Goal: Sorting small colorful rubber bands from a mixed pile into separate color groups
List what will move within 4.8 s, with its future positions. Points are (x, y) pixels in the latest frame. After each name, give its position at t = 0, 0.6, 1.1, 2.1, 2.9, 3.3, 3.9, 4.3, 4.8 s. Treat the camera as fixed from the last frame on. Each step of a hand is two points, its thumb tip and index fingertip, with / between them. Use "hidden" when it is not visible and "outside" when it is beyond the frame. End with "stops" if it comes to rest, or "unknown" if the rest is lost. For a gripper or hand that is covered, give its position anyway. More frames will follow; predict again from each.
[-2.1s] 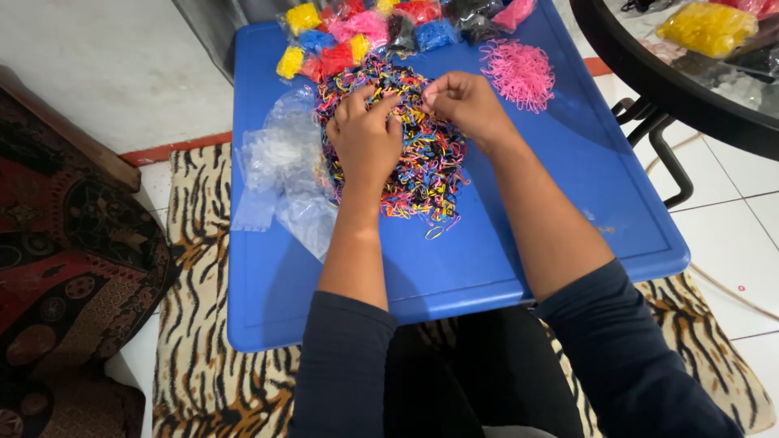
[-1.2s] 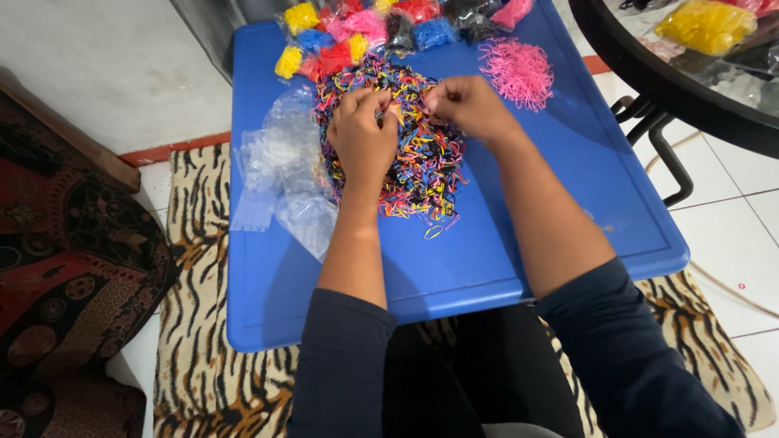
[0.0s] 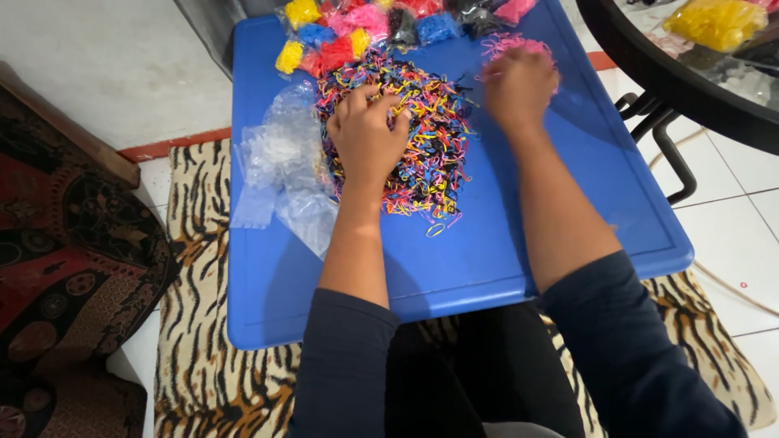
pink rubber band: hidden (424, 93) (416, 100) (470, 85) hidden hidden hidden hidden hidden
left hand: (404, 115)/(400, 103) (392, 113)/(397, 112) (391, 110)/(396, 117) (436, 136)/(427, 114) (397, 112)/(395, 113) (454, 168)/(456, 131) (414, 128)/(415, 103) (402, 114)/(393, 93) (394, 107)/(388, 92)
right hand: (504, 72)/(486, 68) (431, 95)/(421, 91) (415, 98)/(414, 103) (477, 84)/(474, 77) (522, 85)/(510, 82) (482, 84)/(476, 80) (472, 81)/(466, 81) (429, 93)/(426, 92) (423, 95)/(421, 97)

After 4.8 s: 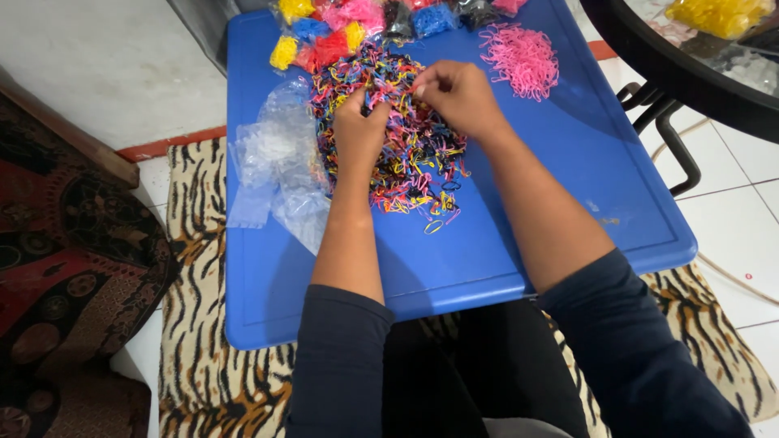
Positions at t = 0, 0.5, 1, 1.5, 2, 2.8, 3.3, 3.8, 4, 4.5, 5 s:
pink rubber band: (416, 90) (400, 113) (420, 91) (467, 88) hidden hidden hidden hidden hidden hidden hidden
pink rubber band: hidden hidden hidden hidden hidden (389, 104) (404, 100) (415, 100) (414, 114) (407, 116) hidden
left hand: (387, 102)/(381, 86) (379, 96)/(369, 101) (381, 97)/(359, 85) (387, 100)/(369, 84) (388, 101)/(370, 82) (377, 90)/(379, 88) (381, 94)/(357, 81) (379, 91)/(373, 81) (376, 86)/(352, 82) (373, 89)/(358, 80) (399, 112)/(394, 89)
right hand: (417, 89)/(414, 90) (401, 112)/(403, 112) (422, 88)/(423, 84) (470, 90)/(465, 76) (502, 67)/(508, 66) (392, 105)/(387, 92) (403, 100)/(405, 95) (413, 100)/(413, 99) (415, 123)/(407, 102) (410, 114)/(407, 116) (510, 73)/(504, 73)

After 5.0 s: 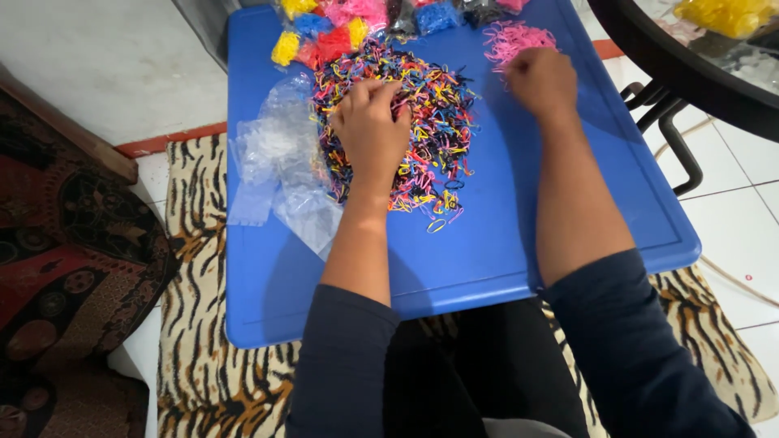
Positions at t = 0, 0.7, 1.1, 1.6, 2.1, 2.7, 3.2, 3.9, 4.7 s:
pink rubber band: hidden hidden (411, 122) (421, 98) (418, 99) (417, 94) (493, 56) hidden hidden
left hand: (404, 110)/(399, 87) (392, 93)/(399, 79) (401, 138)/(402, 116) (393, 106)/(400, 106) (418, 100)/(418, 96) (397, 94)/(406, 94) (385, 97)/(389, 93) (398, 126)/(391, 127) (392, 117)/(399, 116)
right hand: (516, 71)/(510, 70) (474, 78)/(465, 75) (418, 131)/(413, 119) (422, 102)/(421, 99) (411, 103)/(415, 100) (423, 104)/(416, 87) (503, 63)/(493, 66) (496, 60)/(488, 56) (410, 92)/(407, 93)

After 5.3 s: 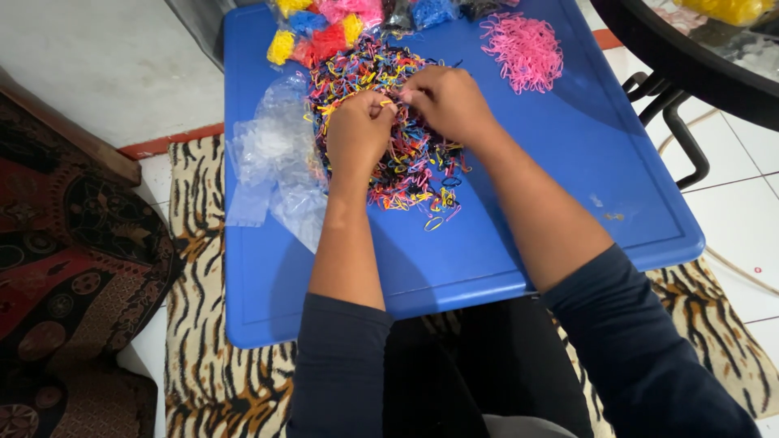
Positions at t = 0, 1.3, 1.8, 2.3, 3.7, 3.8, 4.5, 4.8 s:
left hand: (391, 107)/(393, 112) (392, 109)/(394, 114) (392, 101)/(395, 109) (391, 102)/(395, 107) (406, 151)/(396, 119) (391, 145)/(396, 128) (382, 110)/(381, 107) (382, 109)/(380, 101)
right hand: (402, 93)/(405, 98) (464, 69)/(449, 66) (405, 91)/(401, 94) (406, 94)/(391, 78) (505, 65)/(499, 60) (499, 73)/(496, 71) (430, 96)/(428, 97) (407, 95)/(406, 86)

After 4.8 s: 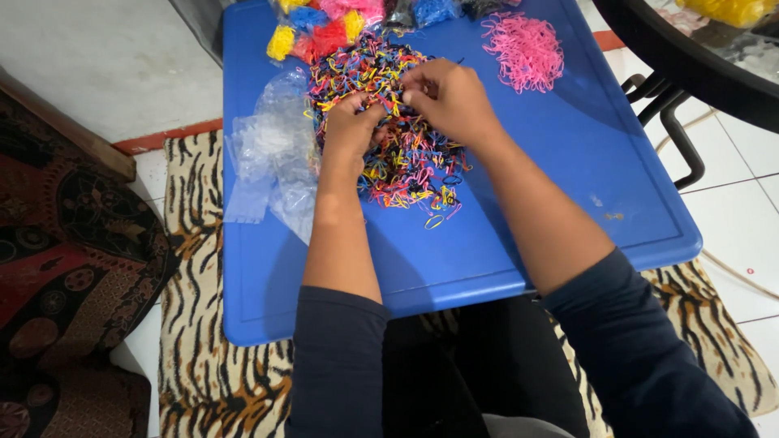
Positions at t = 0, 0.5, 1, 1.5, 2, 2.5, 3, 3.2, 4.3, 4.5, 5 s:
pink rubber band: hidden (410, 85) (412, 88) (416, 82) (397, 104) (462, 65) hidden hidden hidden hidden hidden
left hand: (382, 108)/(380, 101) (389, 103)/(385, 92) (388, 102)/(389, 96) (392, 101)/(384, 91) (399, 109)/(398, 106) (397, 108)/(403, 83) (498, 148)/(491, 120) (449, 116)/(437, 110) (396, 105)/(398, 88) (417, 105)/(412, 77) (392, 93)/(397, 92)
right hand: (408, 95)/(407, 86) (410, 85)/(409, 85) (411, 88)/(414, 86) (418, 81)/(418, 81) (411, 103)/(403, 108) (465, 63)/(462, 58) (505, 70)/(502, 58) (513, 61)/(515, 57) (439, 99)/(434, 104) (434, 92)/(439, 95) (426, 94)/(426, 97)

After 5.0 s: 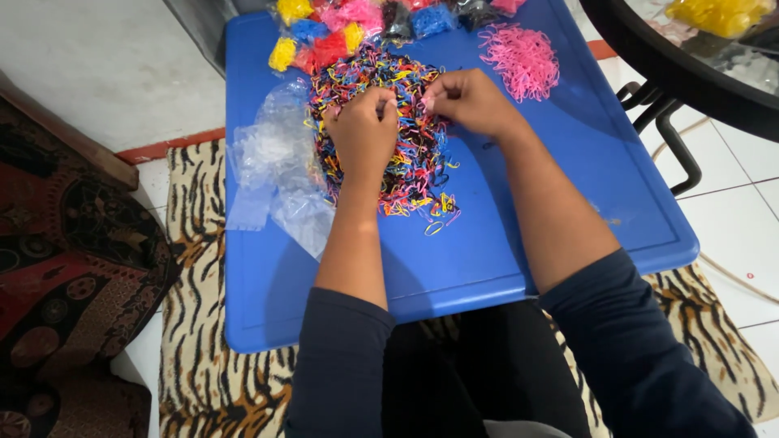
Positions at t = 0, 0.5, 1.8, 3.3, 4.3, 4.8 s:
pink rubber band: (427, 105) (507, 76) hidden hidden hidden hidden
pink rubber band: hidden hidden (435, 118) (425, 103) (422, 96) (480, 67)
left hand: (391, 103)/(396, 102) (413, 111)/(414, 104) (389, 119)/(380, 88) (398, 111)/(399, 108) (419, 100)/(423, 90) (397, 101)/(399, 106)
right hand: (425, 104)/(425, 106) (516, 77)/(511, 78) (435, 125)/(434, 118) (427, 107)/(426, 102) (420, 94)/(416, 95) (497, 63)/(480, 65)

